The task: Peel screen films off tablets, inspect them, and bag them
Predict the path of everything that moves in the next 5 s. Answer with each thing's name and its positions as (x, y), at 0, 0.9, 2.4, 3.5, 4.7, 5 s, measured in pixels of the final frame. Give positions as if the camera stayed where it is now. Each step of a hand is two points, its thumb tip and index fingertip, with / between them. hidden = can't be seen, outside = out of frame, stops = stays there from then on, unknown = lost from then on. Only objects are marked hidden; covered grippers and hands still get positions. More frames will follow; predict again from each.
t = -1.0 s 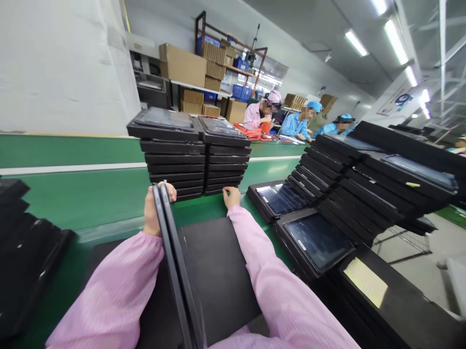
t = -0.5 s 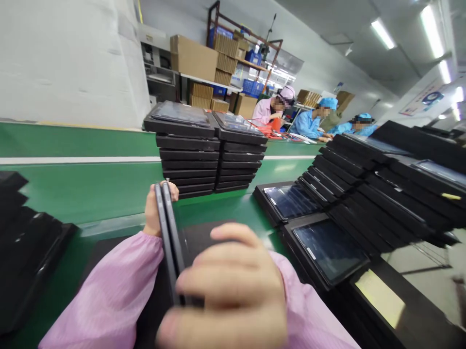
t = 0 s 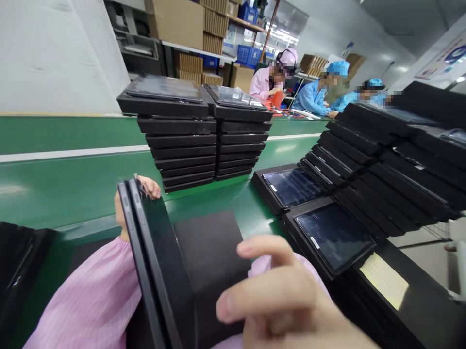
gray tablet: (162, 267) (169, 263) (182, 232) (179, 269) (182, 296) (180, 302)
gray tablet: (144, 269) (157, 268) (169, 238) (164, 275) (167, 302) (165, 309)
left hand: (128, 173)/(147, 191) (101, 166)/(146, 176) (123, 160)/(155, 166) (122, 178)/(156, 167) unknown
right hand: (231, 320)/outside (143, 231)/(144, 192) (163, 195)/(150, 182) (163, 219)/(159, 169) (178, 243)/(173, 188) (184, 259)/(176, 189)

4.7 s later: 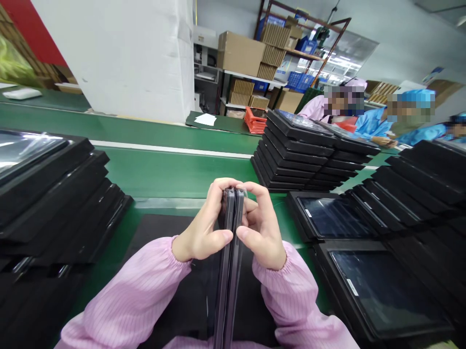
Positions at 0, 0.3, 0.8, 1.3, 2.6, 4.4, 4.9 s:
gray tablet: (234, 267) (235, 269) (237, 272) (242, 275) (250, 239) hidden (206, 274)
gray tablet: (224, 267) (224, 269) (226, 272) (231, 275) (234, 240) hidden hidden
right hand: (232, 230)/(239, 190) (233, 244)/(241, 190) (237, 232)/(243, 197) (242, 230)/(248, 201) (226, 299)/(250, 203) (224, 235)/(228, 200) (230, 272)/(226, 272)

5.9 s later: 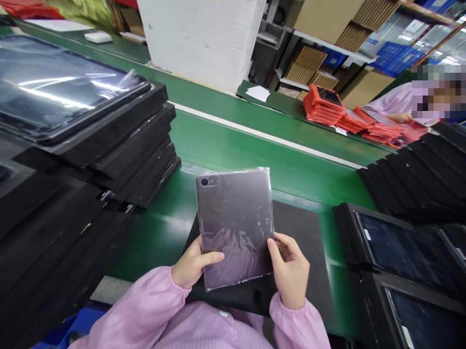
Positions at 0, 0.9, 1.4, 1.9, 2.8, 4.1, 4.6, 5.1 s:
gray tablet: (236, 228) (245, 227) (235, 233) (242, 250) (310, 255) (302, 252) stops
gray tablet: hidden hidden hidden hidden (223, 249) (238, 239) (248, 240) (253, 249)
clear plastic back film: (236, 228) (199, 255) (234, 234) (238, 249) hidden hidden hidden hidden
clear plastic back film: hidden hidden hidden hidden (223, 249) (237, 239) (184, 275) (209, 268)
left hand: (226, 253)/(222, 234) (227, 261)/(229, 242) (225, 255)/(219, 239) (226, 258)/(215, 250) (209, 239)/(200, 242) (225, 257)/(226, 260) (225, 267)/(224, 263) (225, 273)/(217, 270)
right hand: (271, 239)/(272, 238) outside/(184, 342) (276, 253)/(279, 241) (273, 281)/(271, 268) (295, 301)/(291, 281) (248, 253)/(244, 260) (190, 344)/outside unknown

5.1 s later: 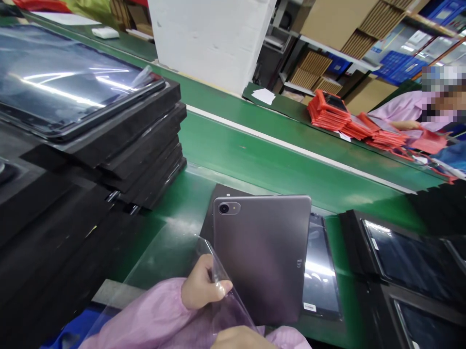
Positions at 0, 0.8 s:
gray tablet: (262, 257) (259, 266)
clear plastic back film: (216, 276) (259, 266)
left hand: (234, 283)/(224, 277) (233, 255)/(235, 245)

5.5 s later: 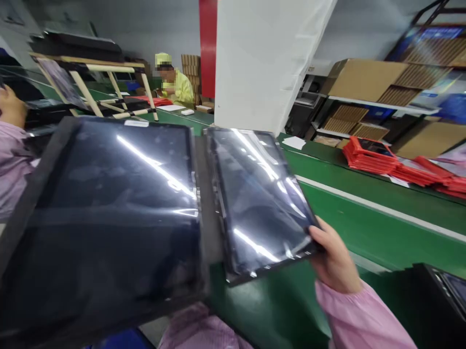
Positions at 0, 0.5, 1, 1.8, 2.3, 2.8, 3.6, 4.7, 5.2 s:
gray tablet: (261, 199) (327, 313) (302, 295) stops
gray tablet: hidden (242, 274) (241, 252) stops
black foam tray: (217, 208) (285, 297) (273, 274) stops
black foam tray: hidden (211, 255) (216, 234) stops
clear screen film with white label: hidden (242, 274) (240, 255) (240, 244) (241, 248) (242, 253) (272, 282) (249, 275) (251, 270)
clear screen film with white label: (261, 199) (327, 312) (301, 291) stops
right hand: (303, 225)/(292, 213) outside (354, 341)/(362, 325) (291, 267)/(285, 251) (286, 230)/(281, 233) (274, 228)/(272, 237) (279, 240)/(283, 242) (277, 247)/(278, 253) (280, 260)/(284, 270)

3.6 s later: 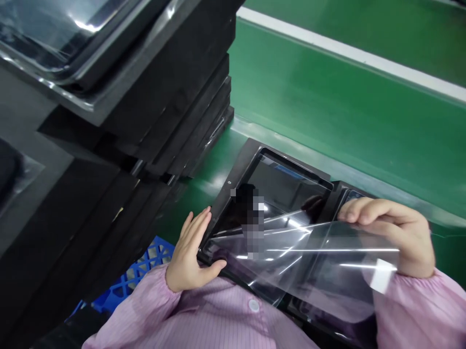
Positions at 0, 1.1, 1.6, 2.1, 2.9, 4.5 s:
clear screen film with white label: (313, 267) (280, 265) (284, 263) (270, 222) (256, 211) (265, 220)
clear screen film with white label: (346, 267) (346, 267) (346, 267) (346, 267) (346, 267) (318, 239)
left hand: (222, 254)/(210, 214) (201, 240)/(217, 220) (204, 244)/(216, 224) (202, 245)/(205, 221) (227, 263)/(249, 254) (284, 291)/(284, 301)
right hand: (349, 218)/(361, 225) (341, 230)/(349, 248) (344, 251)/(354, 275) (340, 209)/(334, 204) (312, 190)/(306, 174) (426, 246)/(427, 246)

